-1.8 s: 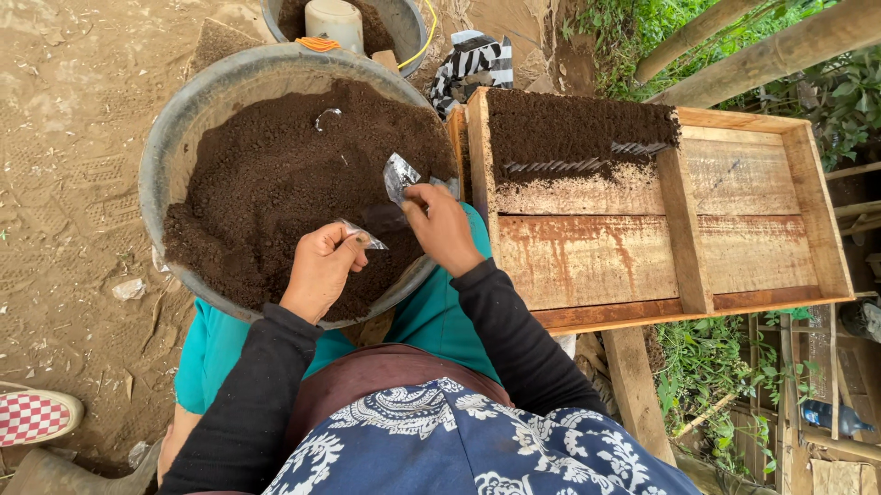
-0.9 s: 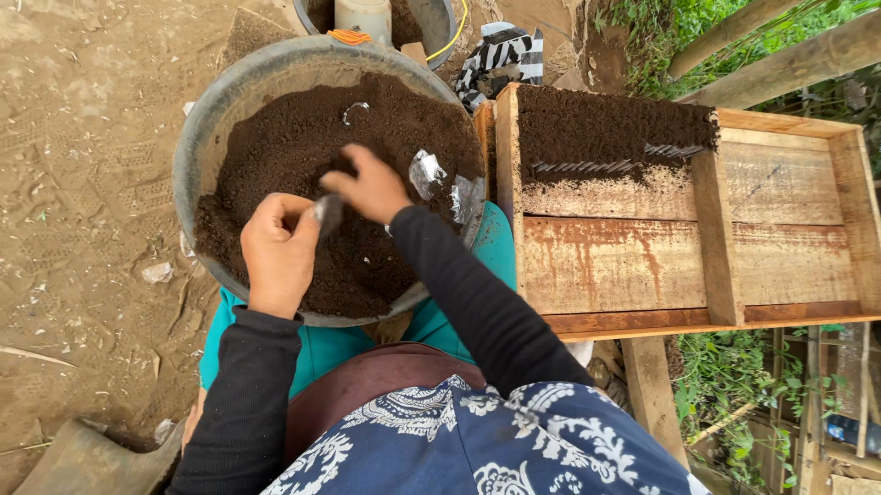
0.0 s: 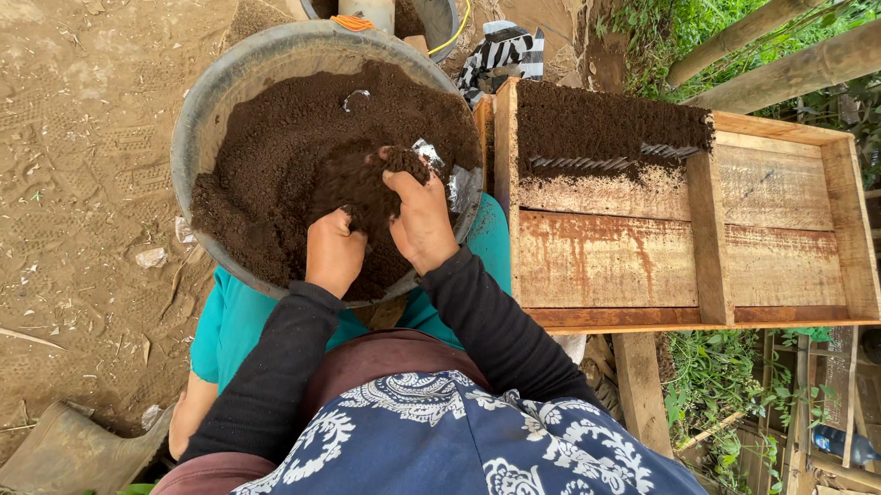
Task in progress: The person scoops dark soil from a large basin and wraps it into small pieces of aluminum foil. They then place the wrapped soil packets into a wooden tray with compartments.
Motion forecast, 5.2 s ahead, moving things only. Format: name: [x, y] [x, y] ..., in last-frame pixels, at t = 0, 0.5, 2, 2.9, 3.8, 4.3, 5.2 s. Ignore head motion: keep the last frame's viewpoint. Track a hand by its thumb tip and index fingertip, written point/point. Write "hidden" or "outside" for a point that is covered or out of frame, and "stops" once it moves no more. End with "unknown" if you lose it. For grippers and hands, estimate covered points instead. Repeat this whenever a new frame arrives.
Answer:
small silvery plastic bag: [351, 219] [360, 216] [342, 227] [668, 158] hidden hidden hidden
small silvery plastic bag: hidden hidden hidden [367, 225] [393, 229] [387, 228] [332, 209]
left hand: [351, 231]/[361, 232] [357, 209]/[374, 213] [293, 184]/[322, 199] [294, 207]/[286, 244] [317, 215]/[325, 223] [392, 239]/[392, 229] [309, 198]/[316, 186]
right hand: [381, 177]/[382, 156] [392, 233]/[373, 227] [356, 189]/[360, 176] [662, 157]/[677, 152] [412, 231]/[415, 237] [403, 220]/[400, 223] [362, 145]/[367, 129]

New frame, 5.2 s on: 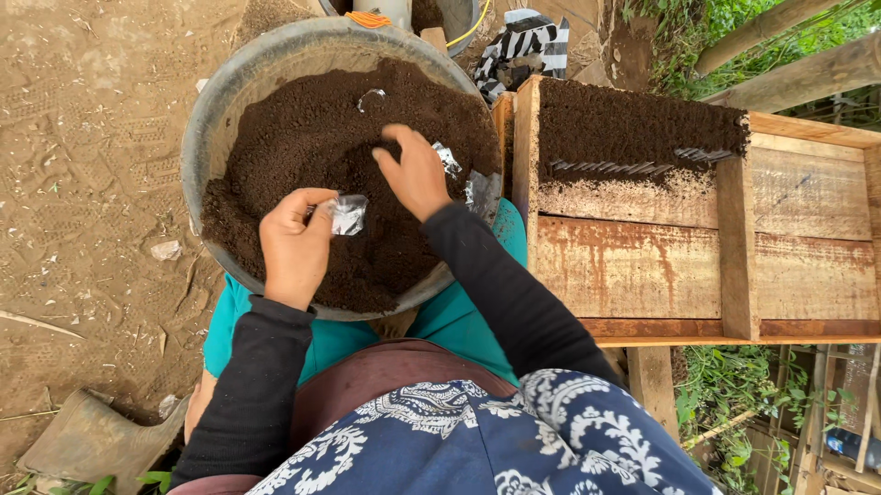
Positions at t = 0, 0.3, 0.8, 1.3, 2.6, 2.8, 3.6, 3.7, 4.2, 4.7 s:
small silvery plastic bag: [347, 214] [340, 216] [382, 222] [382, 220] [365, 232] [371, 232] [595, 162] [670, 173] [679, 157] hidden
left hand: [325, 207]/[332, 195] [309, 204]/[317, 182] [372, 230]/[383, 227] [385, 233]/[387, 233] [332, 200]/[363, 220] [329, 208]/[358, 221] [358, 237]/[381, 204] [357, 191]/[369, 207] [358, 200]/[364, 209] [350, 210]/[361, 217]
right hand: [379, 149]/[385, 132] [326, 236]/[323, 213] [415, 156]/[404, 141] [414, 204]/[411, 176] [392, 196]/[403, 169] [391, 178]/[402, 163] [603, 165]/[614, 167] [669, 167]/[679, 168] [681, 146]/[684, 168] [462, 179]/[462, 180]

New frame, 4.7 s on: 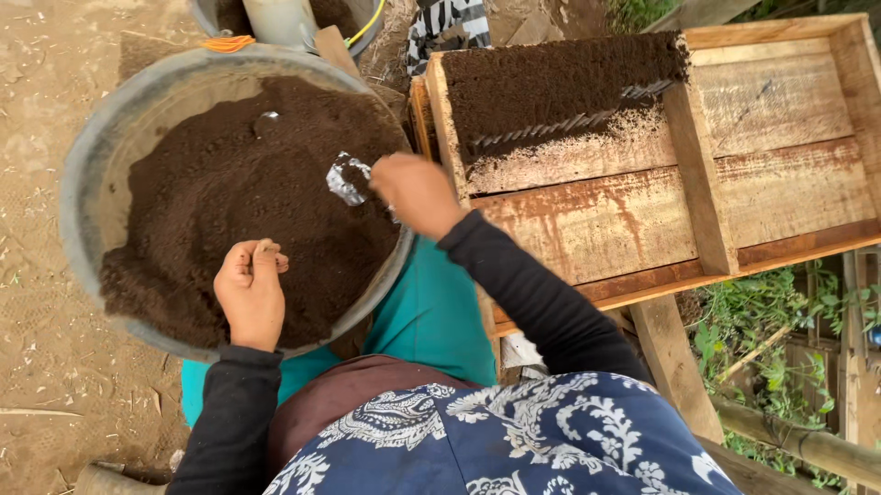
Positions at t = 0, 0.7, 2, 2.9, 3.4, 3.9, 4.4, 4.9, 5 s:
small silvery plastic bag: hidden [334, 247] [185, 286] [305, 248] [295, 268] [254, 286] [284, 270] [271, 271] [284, 254]
left hand: [259, 246]/[275, 250] [341, 271]/[338, 261] [141, 279]/[153, 265] [310, 263]/[314, 267] [288, 264]/[303, 275] [222, 242]/[254, 259] [225, 256]/[269, 250] [217, 246]/[269, 245] [216, 244]/[275, 234]
right hand: [379, 183]/[380, 184] [356, 245]/[361, 245] [264, 274]/[256, 255] [303, 230]/[296, 201] [315, 290]/[305, 281] [291, 302]/[309, 249] [258, 214]/[270, 192] [245, 263]/[273, 227] [274, 271]/[283, 242]

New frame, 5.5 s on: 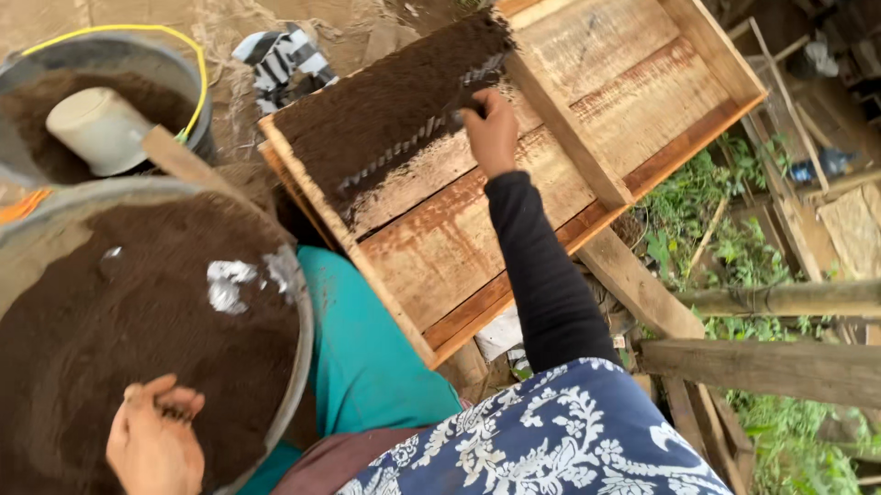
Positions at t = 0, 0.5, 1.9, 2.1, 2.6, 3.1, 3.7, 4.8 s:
small silvery plastic bag: [469, 106] [464, 80] hidden hidden hidden hidden hidden hidden
small silvery plastic bag: hidden hidden [199, 401] [210, 412] [202, 428] [125, 433] [124, 420] [197, 387]
bunch of empty silvery bags: [231, 286] [231, 286] [196, 411] [206, 388] [152, 455] [152, 455] [152, 455] hidden
left hand: [132, 384]/[168, 380] [151, 379]/[172, 380] [212, 414]/[208, 399] [209, 417]/[221, 424] [191, 419]/[202, 421] [99, 440]/[92, 429] [108, 425]/[110, 403] [134, 382]/[158, 369]
right hand: [464, 111]/[470, 109] [458, 78]/[465, 86] [212, 380]/[202, 389] [249, 365]/[232, 341] [204, 449]/[182, 421] [196, 255]/[202, 231] [163, 342]/[165, 311] [189, 428]/[169, 421]

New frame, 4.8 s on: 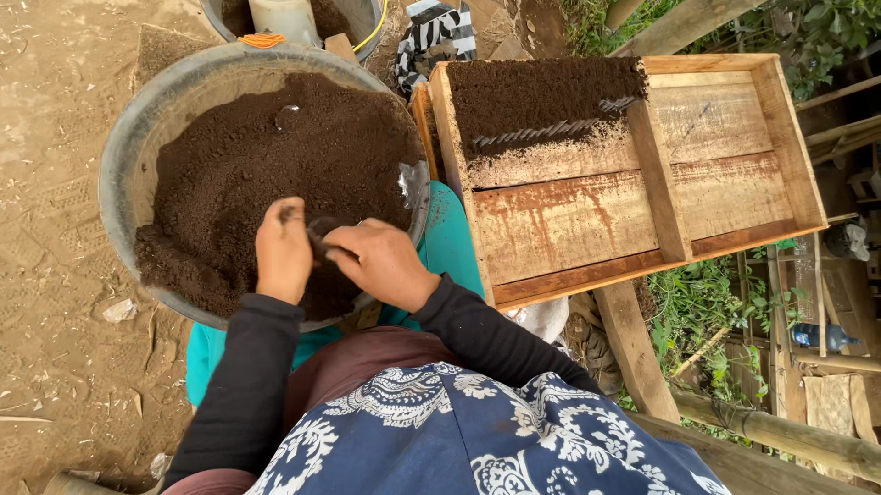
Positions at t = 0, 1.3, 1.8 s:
small silvery plastic bag: [319, 234] [308, 228] [490, 142]
left hand: [284, 204]/[298, 206] [249, 206]/[297, 200] [273, 201]/[306, 211]
right hand: [334, 250]/[322, 237] [309, 199]/[317, 179] [490, 142]/[506, 131]

